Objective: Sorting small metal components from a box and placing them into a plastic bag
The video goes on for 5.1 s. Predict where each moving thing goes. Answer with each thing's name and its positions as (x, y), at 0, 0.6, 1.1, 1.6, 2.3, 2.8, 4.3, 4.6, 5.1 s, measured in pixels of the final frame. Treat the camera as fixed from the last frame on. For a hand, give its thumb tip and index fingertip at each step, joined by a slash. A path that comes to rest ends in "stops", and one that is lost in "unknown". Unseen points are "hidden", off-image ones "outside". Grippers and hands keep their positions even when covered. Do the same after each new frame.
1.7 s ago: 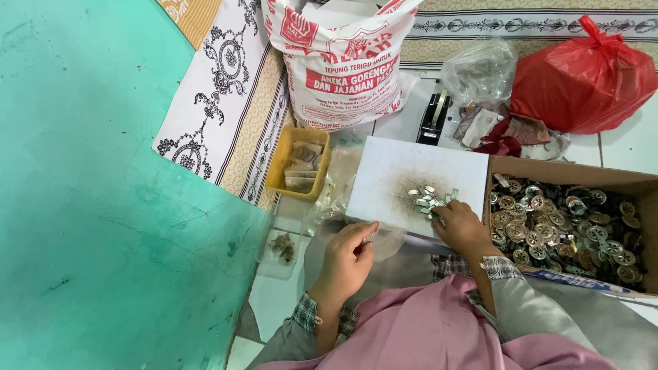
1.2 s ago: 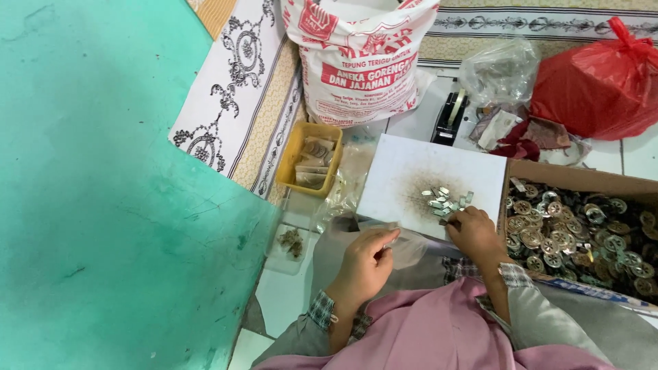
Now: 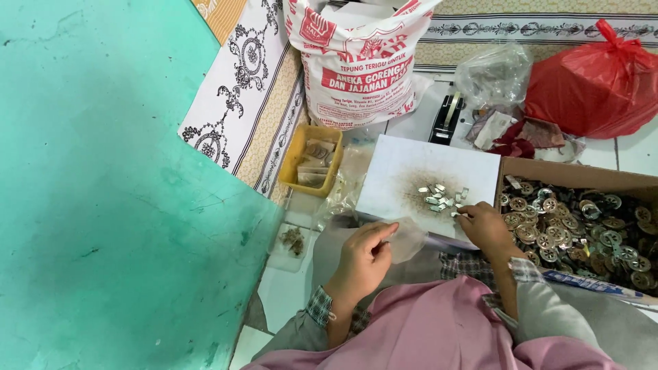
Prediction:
small clear plastic bag: (405, 239) (402, 248) (405, 248) (409, 252) (400, 240) (396, 249) (408, 258) stops
small silver metal clip: (454, 214) (453, 206) (452, 212) (411, 241) hidden hidden hidden hidden hidden
left hand: (386, 242)/(397, 223) (386, 251)/(397, 233) (389, 251)/(400, 233) (399, 250)/(410, 232) (381, 246)/(389, 226) (379, 252)/(390, 234) (392, 262)/(404, 246) stops
right hand: (462, 217)/(462, 213) (453, 212)/(459, 203) (451, 218)/(454, 216) (419, 249)/(418, 243) (457, 208)/(461, 196) (448, 205)/(451, 193) stops

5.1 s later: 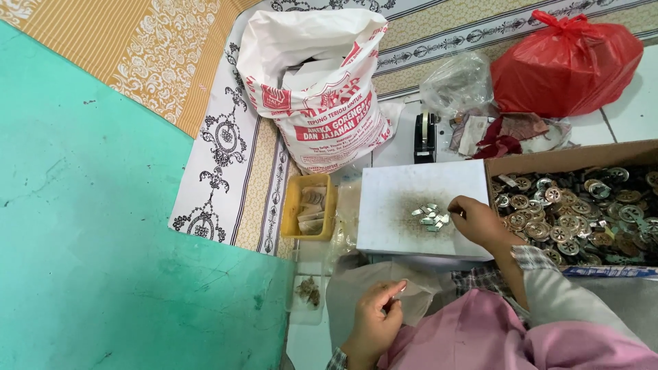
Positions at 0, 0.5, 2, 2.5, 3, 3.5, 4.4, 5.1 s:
small clear plastic bag: (413, 296) (412, 301) (419, 297) (419, 298) (430, 295) (429, 285) (423, 289) (421, 281)
small silver metal clip: hidden hidden hidden hidden (438, 228) (435, 228) (433, 240) hidden
left hand: (398, 305)/(406, 285) (407, 301)/(413, 280) (401, 304)/(409, 283) (409, 296)/(417, 275) (411, 300)/(418, 280) (408, 300)/(416, 284) (408, 292)/(414, 275) (408, 286)/(412, 268)
right hand: (454, 217)/(451, 211) (423, 314)/(410, 302) (450, 229)/(454, 222) (427, 306)/(420, 298) (455, 243)/(452, 237) (438, 234)/(436, 219) (440, 248)/(434, 239) (447, 227)/(446, 222)

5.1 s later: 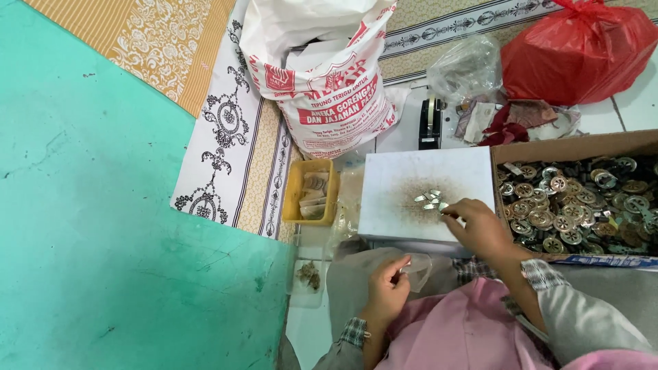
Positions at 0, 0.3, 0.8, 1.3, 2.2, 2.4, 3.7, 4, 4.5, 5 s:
small clear plastic bag: (417, 271) (427, 275) (428, 275) (404, 208) (397, 204) (397, 204) (395, 218) (398, 227) stops
small silver metal clip: hidden hidden (447, 203) (444, 201) (444, 195) (427, 182) hidden hidden hidden hidden
left hand: (405, 276)/(410, 258) (406, 285)/(415, 268) (410, 281)/(417, 263) (369, 208)/(378, 189) (374, 208)/(378, 187) (373, 206)/(377, 186) (372, 223)/(376, 200) (376, 231)/(382, 209) (381, 231)/(385, 210) (383, 230)/(388, 209)
right hand: (446, 219)/(446, 213) (445, 209)/(451, 204) (446, 212)/(451, 206) (443, 210)/(444, 199) (447, 197)/(449, 198) (433, 185)/(430, 178) (445, 217)/(442, 214) stops

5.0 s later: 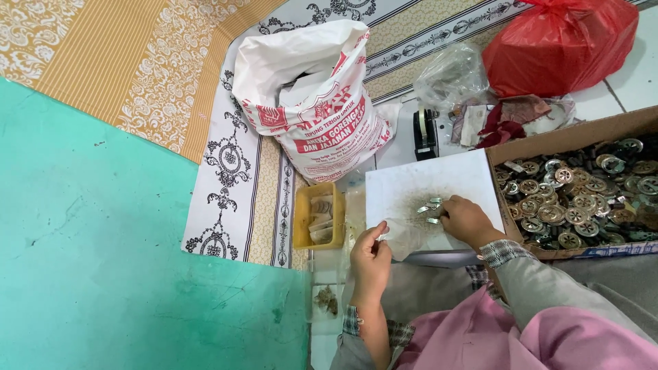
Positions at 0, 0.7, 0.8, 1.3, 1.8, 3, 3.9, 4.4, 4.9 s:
small clear plastic bag: (402, 238) (400, 237) (397, 224) (391, 224) (398, 236) (404, 241) (391, 237) stops
small silver metal clip: hidden hidden hidden hidden hidden hidden (433, 219) (433, 218) (389, 211)
left hand: (384, 244)/(386, 222) (385, 231)/(389, 211) (377, 228)/(381, 206) (367, 228)/(370, 207) (377, 240)/(381, 217) (388, 238)/(391, 216) (372, 244)/(371, 222) (375, 247)/(374, 224) (376, 242)/(375, 219)
right hand: (443, 218)/(444, 213) (395, 219)/(393, 217) (410, 203)/(411, 197) (444, 210)/(443, 200) (448, 208)/(452, 204) (402, 227)/(393, 225) (457, 210)/(456, 208) (434, 221)/(436, 215) (394, 207)/(390, 205)

